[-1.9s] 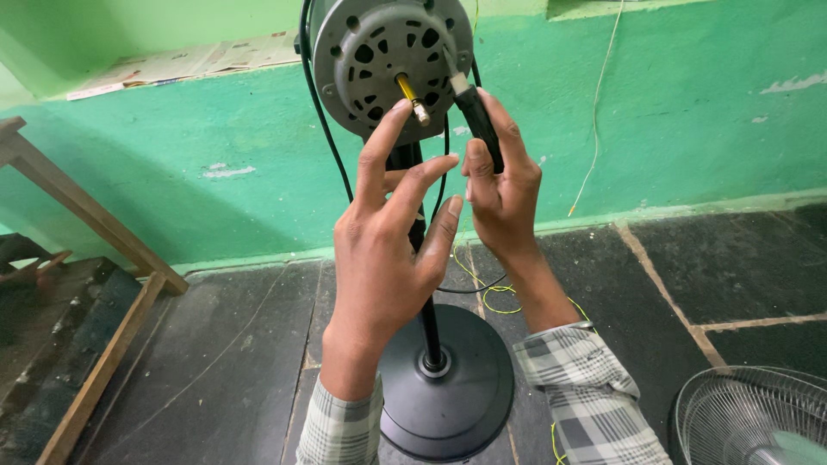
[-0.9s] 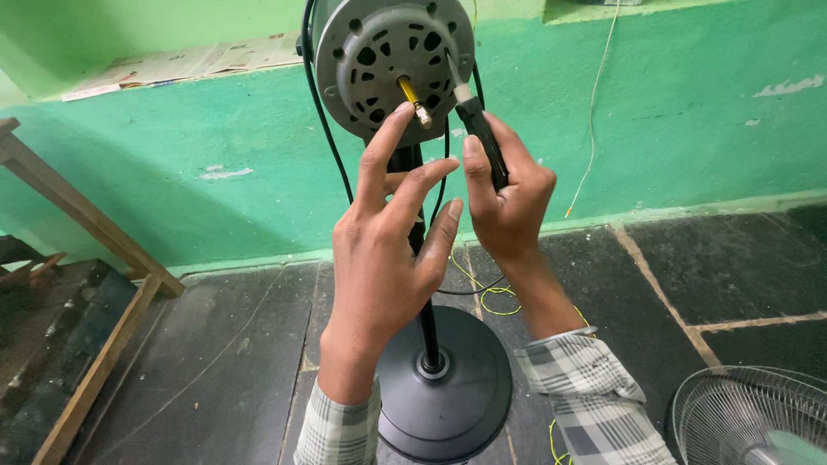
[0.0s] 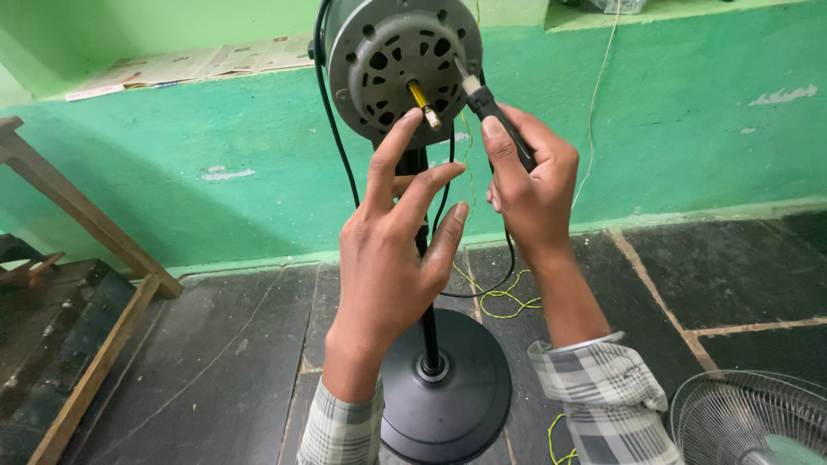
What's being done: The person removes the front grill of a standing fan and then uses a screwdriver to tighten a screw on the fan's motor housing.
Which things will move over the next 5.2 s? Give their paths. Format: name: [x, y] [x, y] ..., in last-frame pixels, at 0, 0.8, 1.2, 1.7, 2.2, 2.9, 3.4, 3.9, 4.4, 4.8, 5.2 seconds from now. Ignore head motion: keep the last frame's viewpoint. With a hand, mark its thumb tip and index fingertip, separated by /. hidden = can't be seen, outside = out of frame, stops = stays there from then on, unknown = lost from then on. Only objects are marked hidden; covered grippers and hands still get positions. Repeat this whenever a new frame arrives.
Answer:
black-handled screwdriver: [487, 110] [486, 119] [493, 111] [488, 111] [497, 107] [510, 114] [509, 160] [540, 216] [559, 220] [552, 219] [560, 187]
left hand: [460, 208]/[457, 172] [460, 208]/[457, 174] [459, 206]/[455, 172] [461, 206]/[457, 171] [460, 207]/[457, 172] [459, 209]/[456, 175] [456, 198]/[440, 150] [465, 229]/[452, 207] [484, 253]/[474, 235] [474, 249]/[468, 239] [453, 225]/[445, 201]
right hand: [488, 125]/[481, 110] [491, 136]/[480, 108] [498, 128]/[496, 106] [492, 123]/[497, 108] [502, 118]/[494, 98] [541, 116]/[495, 117] [537, 151]/[493, 156] [579, 213]/[528, 201] [600, 220]/[544, 216] [596, 221]/[536, 209] [585, 176]/[537, 179]

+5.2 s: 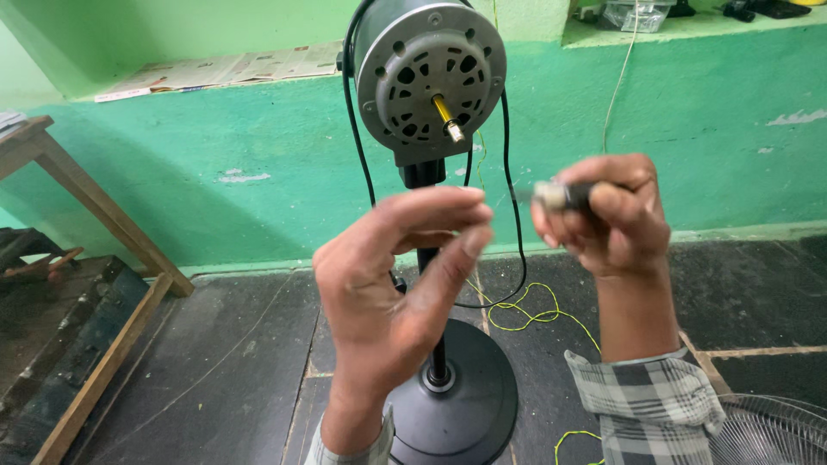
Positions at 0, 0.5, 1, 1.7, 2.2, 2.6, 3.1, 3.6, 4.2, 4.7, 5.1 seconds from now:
black-handled screwdriver: [576, 196] [535, 119] [507, 123] [510, 119] [505, 120] [503, 119] [502, 124] [501, 125] [496, 130] [480, 161] [462, 171]
left hand: [476, 227]/[470, 204] [445, 217]/[439, 126] [455, 240]/[447, 119] [449, 240]/[452, 121] [460, 239]/[450, 121] [460, 236]/[447, 119] [461, 236]/[449, 121] [464, 237]/[446, 120] [463, 235]/[449, 124] [433, 182]/[410, 129] [405, 174]/[392, 150]
right hand: [602, 186]/[554, 188] [553, 124]/[537, 131] [521, 133]/[513, 126] [525, 125]/[528, 105] [504, 126]/[512, 104] [501, 131]/[508, 101] [496, 140]/[504, 101] [505, 147]/[505, 112] [491, 148]/[507, 105] [467, 175]/[484, 144] [455, 181]/[460, 145]

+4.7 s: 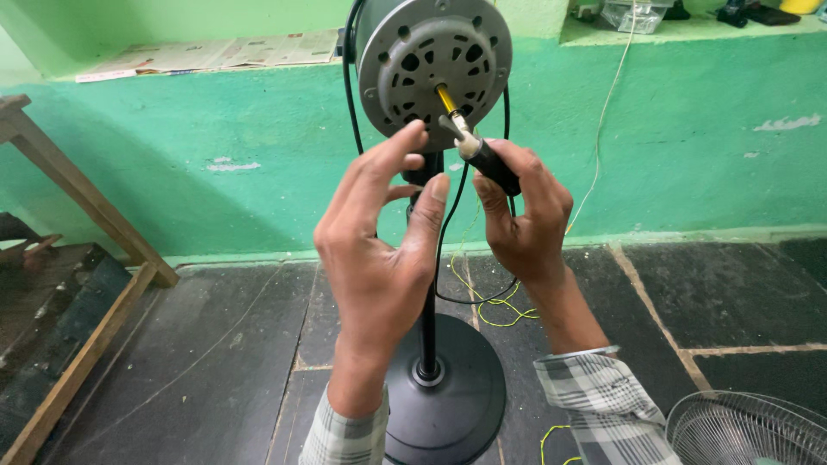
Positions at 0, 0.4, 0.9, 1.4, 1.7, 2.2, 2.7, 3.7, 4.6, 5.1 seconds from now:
black-handled screwdriver: [485, 158] [466, 167] [455, 176] [497, 148] [560, 121] [516, 128] [515, 125] [506, 119] [509, 118] [517, 118]
left hand: [440, 178]/[417, 122] [410, 169]/[397, 144] [397, 170]/[388, 157] [398, 172]/[380, 169] [409, 181]/[411, 169] [457, 185]/[446, 137] [479, 201]/[455, 120] [473, 223]/[471, 121] stops
right hand: [470, 172]/[489, 140] [458, 177]/[465, 140] [449, 187]/[454, 149] [492, 168]/[502, 126] [550, 146]/[561, 110] [523, 148]/[519, 124] [516, 137]/[527, 110] [497, 127]/[519, 93] [506, 127]/[521, 96] [513, 127]/[529, 93]

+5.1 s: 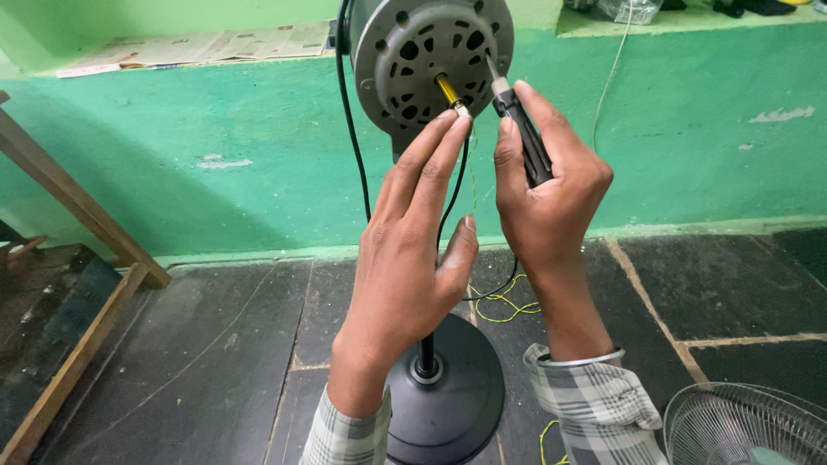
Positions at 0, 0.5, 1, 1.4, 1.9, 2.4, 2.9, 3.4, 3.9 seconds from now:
black-handled screwdriver: [512, 111] [506, 109] [500, 116] [524, 113] [516, 106] [497, 114] [474, 122] [472, 130] [495, 137]
left hand: [466, 224]/[462, 113] [465, 221]/[459, 112] [462, 222]/[459, 113] [466, 222]/[456, 112] [468, 220]/[455, 120] [456, 227]/[457, 116] [434, 244]/[453, 117] [448, 230]/[451, 114] [459, 230]/[453, 114]
right hand: [507, 121]/[524, 84] [501, 122]/[503, 99] [504, 127]/[491, 111] [520, 118]/[535, 94] [520, 126]/[525, 89] [481, 135]/[509, 90] [437, 160]/[483, 97] [450, 157]/[475, 108] [479, 150]/[510, 102]

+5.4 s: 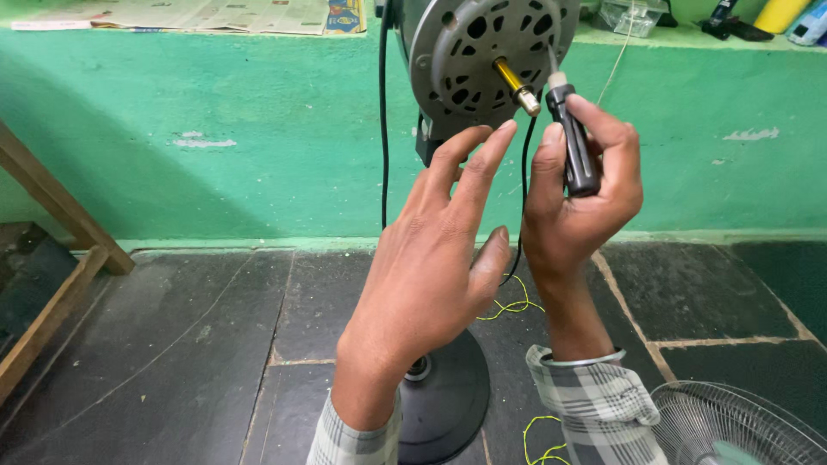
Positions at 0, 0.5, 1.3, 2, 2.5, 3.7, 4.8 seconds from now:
black-handled screwdriver: [565, 111] [566, 94] [555, 101] [548, 114] [551, 112] [528, 150] [522, 135]
left hand: [501, 238]/[505, 117] [499, 239]/[505, 128] [502, 240]/[512, 140] [503, 245]/[511, 149] [504, 242]/[512, 142] [484, 216]/[498, 101] [490, 210]/[497, 113]
right hand: [555, 127]/[571, 113] [573, 108]/[575, 99] [543, 127]/[559, 122] [533, 139]/[556, 114] [553, 137]/[559, 102] [558, 165]/[545, 142] [514, 144]/[537, 131]

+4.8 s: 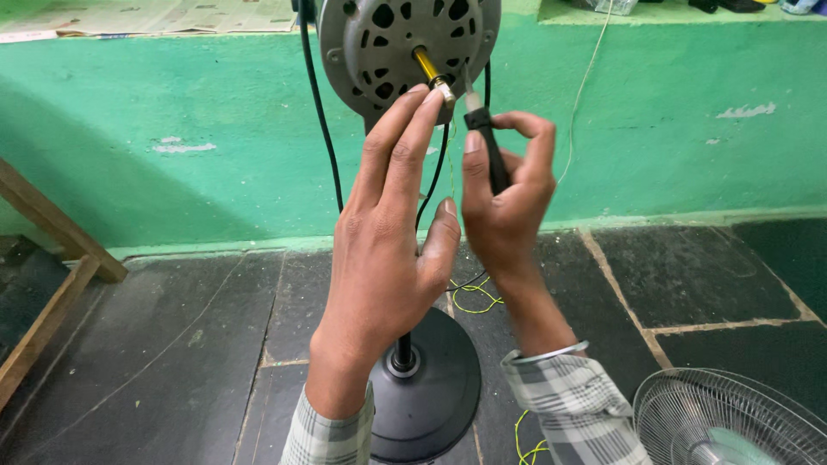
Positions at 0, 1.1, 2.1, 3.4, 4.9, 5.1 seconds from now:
black-handled screwdriver: [481, 125] [480, 128] [495, 113] [493, 96] [475, 103] [479, 103]
left hand: [442, 206]/[431, 105] [445, 208]/[438, 110] [445, 210]/[438, 109] [448, 211]/[434, 107] [428, 215]/[434, 100] [435, 219]/[434, 100]
right hand: [472, 135]/[498, 120] [466, 132]/[474, 104] [501, 135]/[505, 107] [486, 115]/[509, 98] [467, 143]/[492, 99] [472, 139]/[492, 98]

